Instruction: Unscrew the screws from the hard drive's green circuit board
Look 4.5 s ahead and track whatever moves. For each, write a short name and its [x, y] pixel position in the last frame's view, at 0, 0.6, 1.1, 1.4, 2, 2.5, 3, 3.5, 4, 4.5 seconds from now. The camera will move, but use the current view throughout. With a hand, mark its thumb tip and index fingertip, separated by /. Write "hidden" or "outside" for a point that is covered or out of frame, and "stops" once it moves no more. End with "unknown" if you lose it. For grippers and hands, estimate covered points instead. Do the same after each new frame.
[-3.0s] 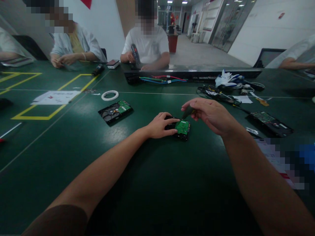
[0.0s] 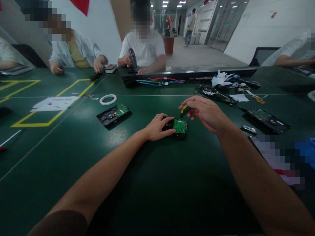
right hand: [186, 103]/[184, 105] [185, 104]/[179, 105] [182, 106]/[177, 106] [185, 104]/[179, 105] [186, 102]/[182, 104] [187, 103]/[181, 104] [185, 101]/[181, 104] [183, 104]/[179, 106] [184, 103]/[177, 104] [184, 104]/[179, 106]

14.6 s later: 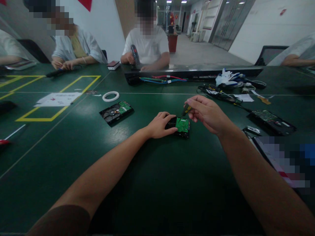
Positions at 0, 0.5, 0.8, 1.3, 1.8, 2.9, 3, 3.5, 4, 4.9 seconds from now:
black and yellow screwdriver: [187, 109] [188, 109] [187, 109] [187, 109] [186, 110] [190, 104] [189, 103] [188, 105] stops
right hand: [186, 100]/[188, 104] [188, 100]/[187, 104] [187, 100]/[188, 103] [188, 101]/[183, 104] [185, 102]/[187, 104] [185, 107]/[187, 100] [186, 106]/[186, 98] [187, 107]/[184, 99] [187, 105]/[186, 92] [187, 107]/[188, 99]

